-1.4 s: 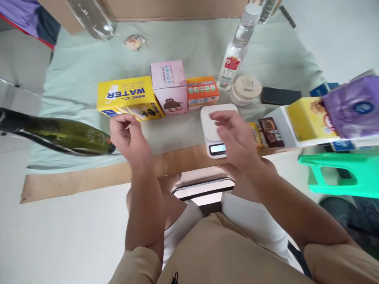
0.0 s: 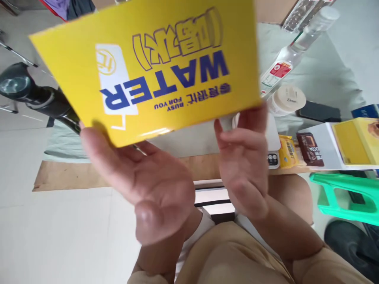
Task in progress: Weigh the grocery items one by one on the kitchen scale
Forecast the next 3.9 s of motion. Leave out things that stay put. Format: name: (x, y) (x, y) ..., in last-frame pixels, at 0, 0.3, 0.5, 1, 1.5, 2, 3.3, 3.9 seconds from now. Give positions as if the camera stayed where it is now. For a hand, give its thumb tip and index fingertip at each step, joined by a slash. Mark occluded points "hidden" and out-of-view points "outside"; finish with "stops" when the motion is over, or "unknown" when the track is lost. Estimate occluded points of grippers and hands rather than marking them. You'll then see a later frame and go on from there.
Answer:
yellow WATER box: (157, 71) (312, 93) (310, 111) (279, 121) (279, 121) (279, 121) outside hidden
right hand: (231, 178)/(212, 139) outside/(334, 155) (360, 174)/(331, 149) (317, 168)/(298, 153) (318, 187)/(309, 176) (310, 184)/(303, 174) outside unknown

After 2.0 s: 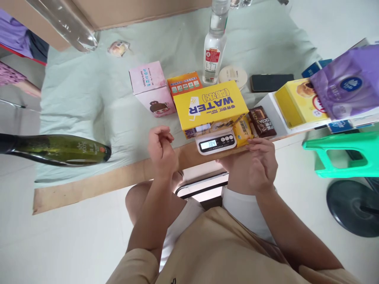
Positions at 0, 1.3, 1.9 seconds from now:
yellow WATER box: (210, 109) outside hidden
left hand: (166, 135)/(167, 135) (154, 136)/(161, 141) (159, 133)/(163, 136)
right hand: (251, 159)/(247, 151) (298, 9)/outside unknown

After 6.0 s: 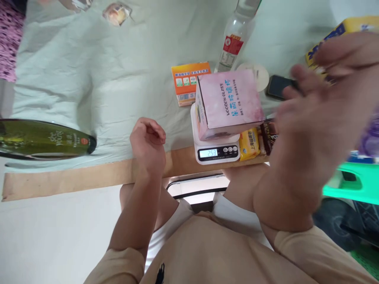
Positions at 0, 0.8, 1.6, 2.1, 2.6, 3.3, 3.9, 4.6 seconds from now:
pink glass-cup box: (228, 103) (227, 108) (317, 64) outside stops
orange soap box: (188, 82) (188, 82) (188, 82) (188, 82) (184, 84) (217, 113) stops
left hand: (146, 120)/(153, 133) (129, 123)/(136, 135) (150, 116)/(154, 128) (168, 107)/(170, 101) (177, 90)/(183, 79) (197, 153)/(206, 109) (186, 129)/(189, 117) (166, 112)/(172, 121)

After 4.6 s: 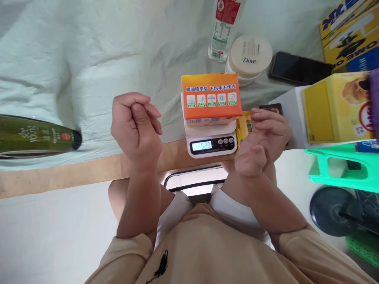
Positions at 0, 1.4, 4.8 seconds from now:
orange soap box: (211, 98) (201, 102) (316, 32)
dark green pump bottle: (31, 137) (31, 137) (16, 90)
left hand: (142, 98)/(152, 109) (156, 123)/(155, 134) outside/(30, 107)
right hand: (258, 146)/(249, 122) (205, 121)/(199, 92) (56, 155)/(30, 74)

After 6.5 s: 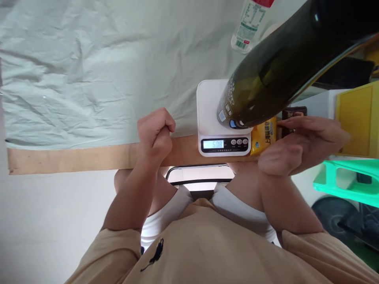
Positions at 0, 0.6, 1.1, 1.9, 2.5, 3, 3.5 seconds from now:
dark green pump bottle: (281, 69) (281, 69) (281, 69) (281, 69) (281, 69) (280, 81) hidden
left hand: (171, 119)/(172, 135) (176, 115)/(175, 135) (180, 116)/(184, 129) (186, 126)/(187, 137) (185, 120)/(184, 131) (225, 135)/(233, 101) (210, 107)/(217, 80)
right hand: (283, 131)/(281, 116) (285, 144)/(285, 128) (285, 144)/(284, 127) (276, 144)/(278, 130) (266, 130)/(351, 71) (224, 118)/(276, 63) unknown

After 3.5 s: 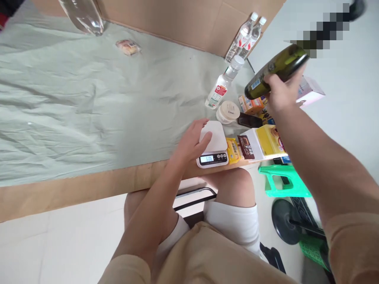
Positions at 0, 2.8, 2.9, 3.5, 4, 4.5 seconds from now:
dark green pump bottle: (283, 68) hidden (245, 97) stops
small yellow packet: (233, 150) (233, 150) (233, 150) (234, 150) (228, 135) (210, 136)
left hand: (210, 133)/(208, 121) (196, 127)/(198, 138) (194, 126)/(197, 136) (194, 126)/(197, 136) (190, 126)/(195, 136) (191, 125)/(194, 138)

